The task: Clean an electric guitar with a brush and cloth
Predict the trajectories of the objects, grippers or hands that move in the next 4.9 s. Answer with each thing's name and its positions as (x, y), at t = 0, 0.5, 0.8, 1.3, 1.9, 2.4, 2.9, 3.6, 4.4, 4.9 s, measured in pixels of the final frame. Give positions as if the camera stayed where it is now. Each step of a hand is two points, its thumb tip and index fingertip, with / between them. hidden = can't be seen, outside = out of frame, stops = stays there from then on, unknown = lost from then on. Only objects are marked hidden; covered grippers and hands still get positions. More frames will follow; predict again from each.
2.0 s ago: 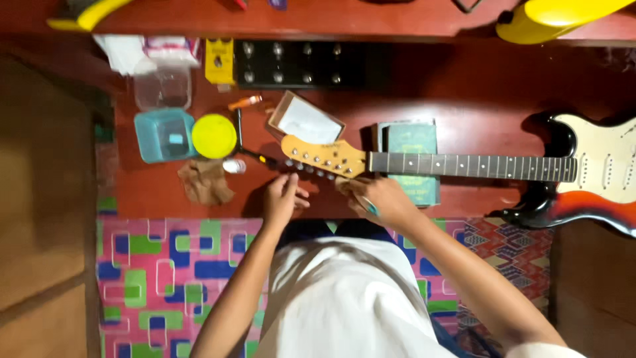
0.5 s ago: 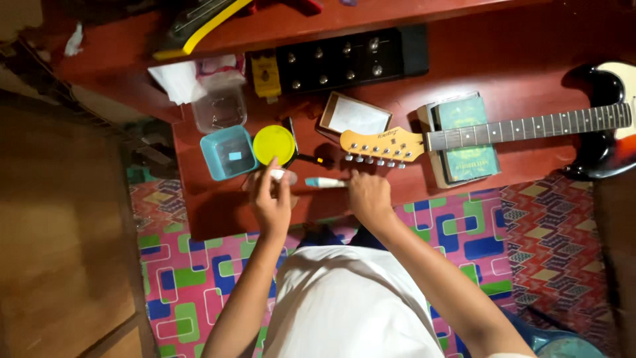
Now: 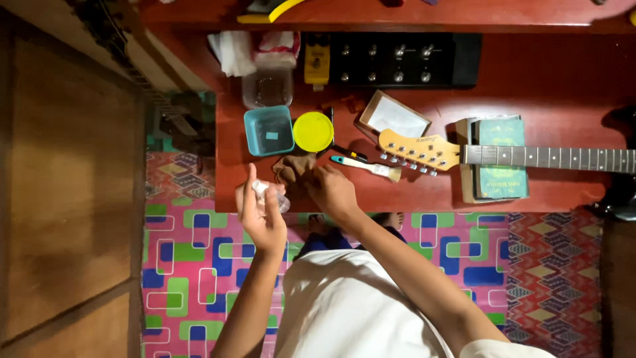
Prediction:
small clear spray bottle with white nozzle: (271, 196) (431, 200) hidden hidden hidden hidden hidden hidden outside outside
brown cloth: (295, 171) (553, 213) outside outside outside outside outside outside outside outside
left hand: (267, 188)/(251, 167) (459, 212)/(463, 185) outside outside outside outside outside outside outside outside
right hand: (306, 187)/(317, 183) (599, 210)/(587, 215) outside outside outside outside outside outside outside outside

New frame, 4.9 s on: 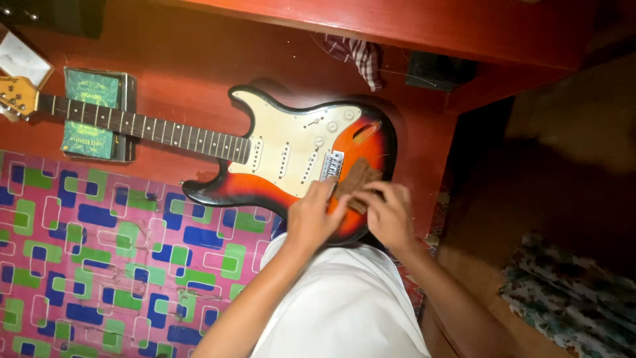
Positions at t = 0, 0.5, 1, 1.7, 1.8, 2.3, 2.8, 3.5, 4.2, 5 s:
small clear spray bottle with white nozzle: (315, 204) (340, 197) (338, 190) (341, 176) (330, 170) (294, 185) (281, 192) (166, 190) (160, 172) (229, 183)
brown cloth: (358, 184) (374, 181) (371, 180) (375, 190) (369, 190) (373, 168) (360, 194) (281, 194) (298, 210) (369, 151)
left hand: (346, 200)/(338, 178) (347, 197)/(349, 181) (349, 189)/(343, 174) (358, 183)/(350, 158) (343, 174)/(336, 151) (299, 180)/(298, 169) (280, 190)/(287, 175) (164, 190)/(171, 176) (157, 168)/(173, 158) (230, 182)/(243, 171)
right hand: (370, 204)/(356, 195) (392, 177)/(403, 163) (368, 207)/(356, 186) (376, 216)/(365, 206) (374, 216)/(369, 208) (351, 192)/(350, 163) (341, 224)/(335, 201) (250, 213)/(253, 190) (268, 206)/(288, 191) (351, 186)/(351, 156)

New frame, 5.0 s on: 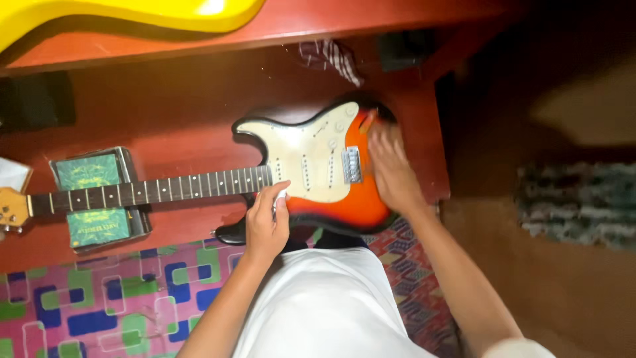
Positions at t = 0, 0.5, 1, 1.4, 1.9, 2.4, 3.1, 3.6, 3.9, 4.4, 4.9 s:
small clear spray bottle with white nozzle: (279, 200) hidden hidden hidden (308, 191) (302, 197) (299, 186) (281, 191) (279, 188) (276, 203) (243, 209)
brown cloth: (383, 131) (390, 162) (390, 147) (387, 123) (368, 99) (357, 114) (333, 132) (327, 128) (327, 155) (319, 181) (311, 174)
left hand: (280, 199)/(289, 185) (333, 155)/(333, 135) (347, 129)/(343, 116) (344, 124)/(341, 106) (311, 191)/(309, 173) (306, 196)/(304, 180) (302, 187)/(301, 169) (285, 191)/(283, 174) (282, 189)/(280, 172) (279, 203)/(278, 187) (245, 207)/(246, 191)
right hand: (377, 169)/(369, 141) (382, 190)/(374, 163) (379, 174)/(373, 147) (370, 154)/(361, 126) (362, 108)/(357, 100) (357, 126)/(352, 121) (337, 131)/(330, 107) (329, 146)/(331, 139) (340, 167)/(334, 163) (332, 193)/(321, 188) (307, 174)/(310, 170)

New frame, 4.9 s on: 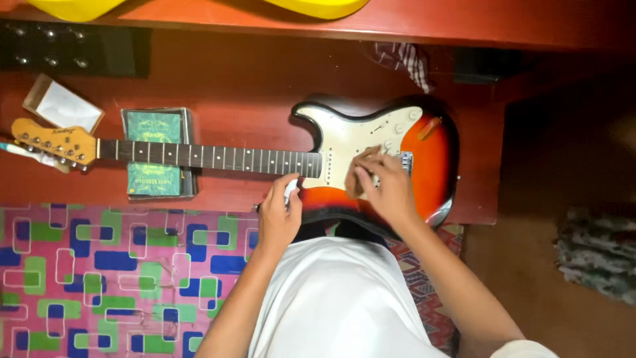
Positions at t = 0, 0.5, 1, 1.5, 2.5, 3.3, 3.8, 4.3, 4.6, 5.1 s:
small clear spray bottle with white nozzle: (290, 192) (351, 161) (318, 170) (277, 185) (266, 177) (292, 175) (338, 177) (384, 180) (385, 182) (377, 186)
brown cloth: (361, 171) (363, 162) (346, 169) (359, 150) (308, 117) (362, 198) (435, 196) (411, 177) (409, 176) (481, 170)
left hand: (292, 190)/(296, 175) (353, 172)/(348, 159) (341, 178)/(319, 163) (283, 183)/(282, 173) (268, 181)/(270, 162) (296, 177)/(299, 160) (401, 177)/(407, 163) (382, 187)/(388, 167) (386, 189)/(388, 169) (416, 184)/(427, 173)
right hand: (357, 170)/(360, 167) (357, 179)/(367, 157) (370, 161)/(371, 143) (352, 170)/(358, 143) (317, 135)/(321, 111) (361, 216)/(364, 200) (436, 204)/(436, 198) (409, 198)/(402, 179) (409, 194)/(401, 177) (483, 182)/(480, 180)

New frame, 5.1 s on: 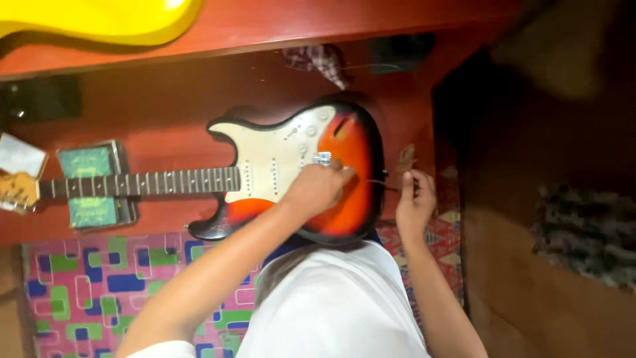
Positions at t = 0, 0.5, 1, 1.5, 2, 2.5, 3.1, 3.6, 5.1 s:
small clear spray bottle with white nozzle: (284, 196) (275, 202) (267, 207) (255, 222) hidden hidden hidden hidden (272, 199)
brown cloth: (405, 162) (352, 162) (327, 153) (328, 187) (388, 210) (371, 188) (362, 182) (361, 184) (333, 163)
left hand: (336, 186)/(349, 173) (326, 182)/(337, 160) (270, 215)/(271, 187) (252, 206)/(273, 193) (332, 192)/(343, 178) (332, 183)/(341, 170) (330, 188)/(342, 174) (331, 185)/(343, 172) (260, 193)/(270, 161)
right hand: (408, 175)/(408, 173) (356, 174)/(357, 171) (328, 166)/(333, 161) (329, 200)/(332, 195) (392, 220)/(394, 214) (378, 201)/(377, 194) (370, 193)/(369, 187) (370, 195)/(368, 188) (336, 164)/(336, 152)

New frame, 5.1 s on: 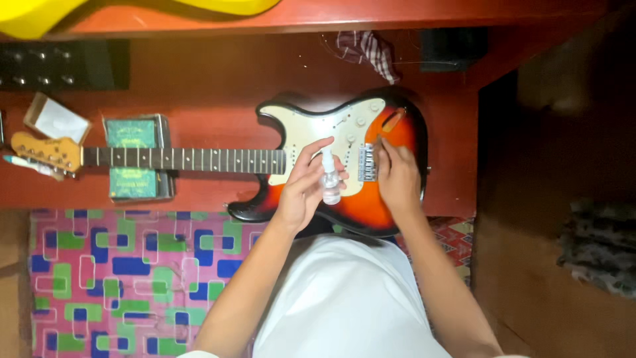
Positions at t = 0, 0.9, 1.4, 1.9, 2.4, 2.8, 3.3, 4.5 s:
small clear spray bottle with white nozzle: (329, 177) outside hidden hidden outside outside outside outside
right hand: (382, 153)/(382, 141) (138, 152)/(206, 25) (106, 174)/(137, 91) (39, 169)/(102, 88) (110, 175)/(172, 75) (98, 167)/(164, 76) (74, 151)/(157, 82) (106, 176)/(152, 111)

